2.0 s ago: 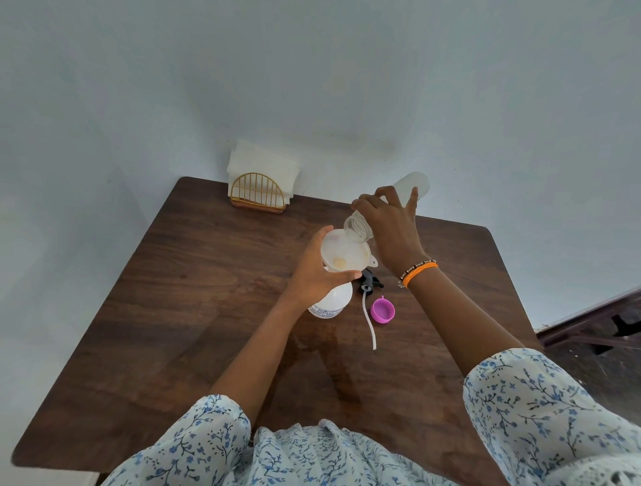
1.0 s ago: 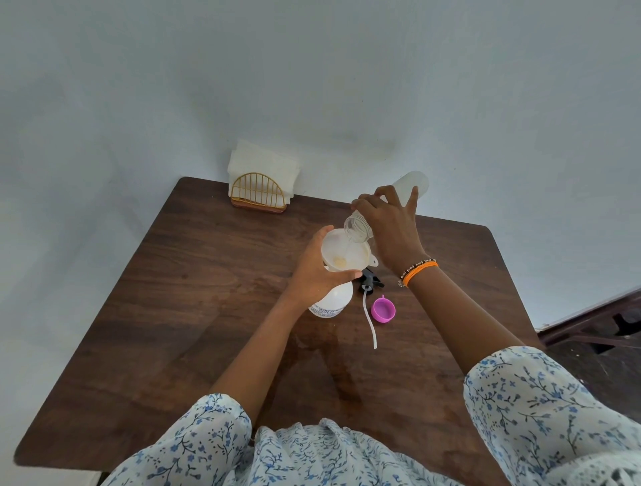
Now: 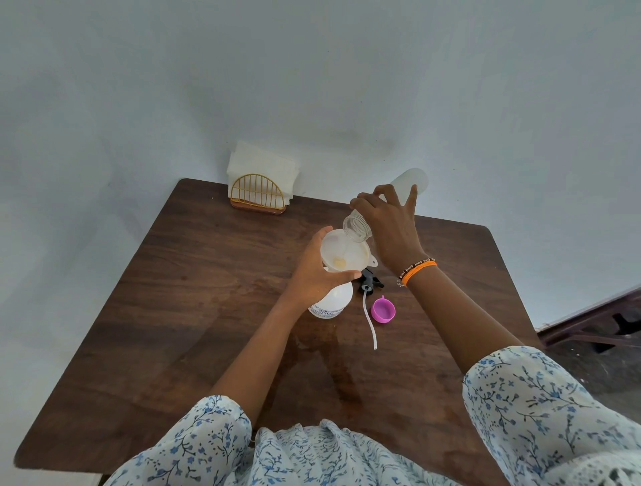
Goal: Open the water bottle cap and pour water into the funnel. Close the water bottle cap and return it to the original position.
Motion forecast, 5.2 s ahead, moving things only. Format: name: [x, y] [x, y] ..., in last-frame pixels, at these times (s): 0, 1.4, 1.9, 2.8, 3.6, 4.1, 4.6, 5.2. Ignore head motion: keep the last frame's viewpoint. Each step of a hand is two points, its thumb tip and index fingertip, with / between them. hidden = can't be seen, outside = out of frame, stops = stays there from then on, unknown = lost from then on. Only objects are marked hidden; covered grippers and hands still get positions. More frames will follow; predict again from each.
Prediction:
clear plastic water bottle: [388, 203] [381, 220] [386, 186] [375, 174] [407, 99] [437, 38] [444, 41] [430, 65]
purple bottle cap: [384, 311] [384, 311] [384, 311] [383, 304] [503, 48] outside outside outside
left hand: [358, 271]/[334, 227] [358, 266]/[331, 223] [367, 211]/[353, 176] [386, 189]/[371, 161] [425, 100]/[397, 53] [457, 24]/outside [471, 26]/outside [457, 49]/[433, 7]
right hand: [375, 229]/[357, 202] [368, 219]/[381, 195] [371, 162]/[407, 142] [372, 317]/[380, 297] [481, 58]/[502, 54] outside outside outside

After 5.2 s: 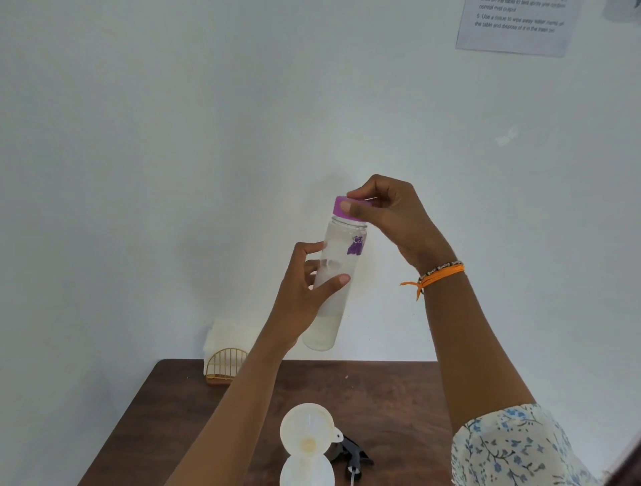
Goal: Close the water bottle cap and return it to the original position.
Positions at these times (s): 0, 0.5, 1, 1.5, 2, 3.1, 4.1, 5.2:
clear plastic water bottle: [335, 279] [330, 275] [335, 281] [334, 283] [330, 283] [345, 304] [321, 329] [296, 348]
purple bottle cap: [352, 208] [346, 209] [350, 214] [351, 216] [343, 214] [355, 231] [326, 280] [296, 316]
left hand: [348, 268]/[328, 244] [344, 263]/[321, 239] [348, 270]/[327, 244] [350, 272]/[324, 244] [345, 270]/[319, 243] [354, 288]/[359, 272] [327, 327]/[310, 305] [284, 380]/[285, 371]
right hand: [340, 205]/[348, 201] [349, 208]/[341, 194] [351, 214]/[357, 193] [350, 210]/[367, 188] [366, 208]/[365, 196] [348, 218]/[335, 212] [312, 290]/[322, 276] [287, 331]/[302, 312]

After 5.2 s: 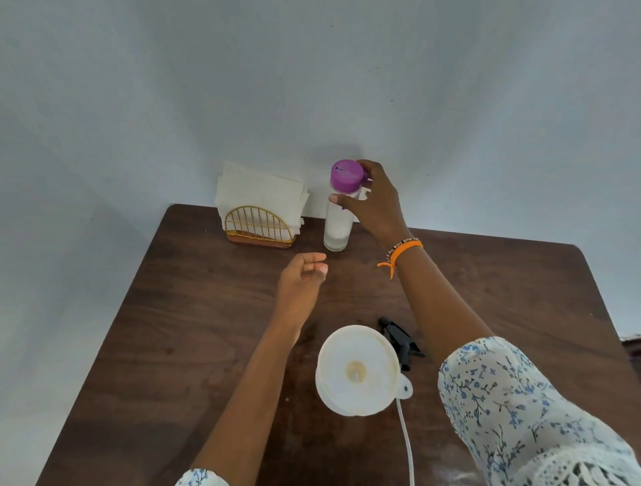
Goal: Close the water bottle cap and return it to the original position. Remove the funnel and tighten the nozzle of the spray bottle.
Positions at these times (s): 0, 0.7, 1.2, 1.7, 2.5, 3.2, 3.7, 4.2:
white plastic funnel: [358, 370] [359, 368] [382, 352] [388, 353] [400, 346] [386, 250] stops
left hand: [324, 265]/[326, 253] [348, 397]/[343, 356] [362, 381]/[351, 360] [360, 378]/[349, 353] [366, 378]/[350, 348] [360, 274]/[368, 269] [364, 277]/[373, 273] [330, 349]/[345, 338]
right hand: [330, 197]/[355, 167] [379, 363]/[378, 335] [410, 353]/[398, 329] [413, 354]/[401, 330] [414, 350]/[405, 336] [405, 252]/[402, 244] [396, 255]/[408, 242] [389, 355]/[410, 343]

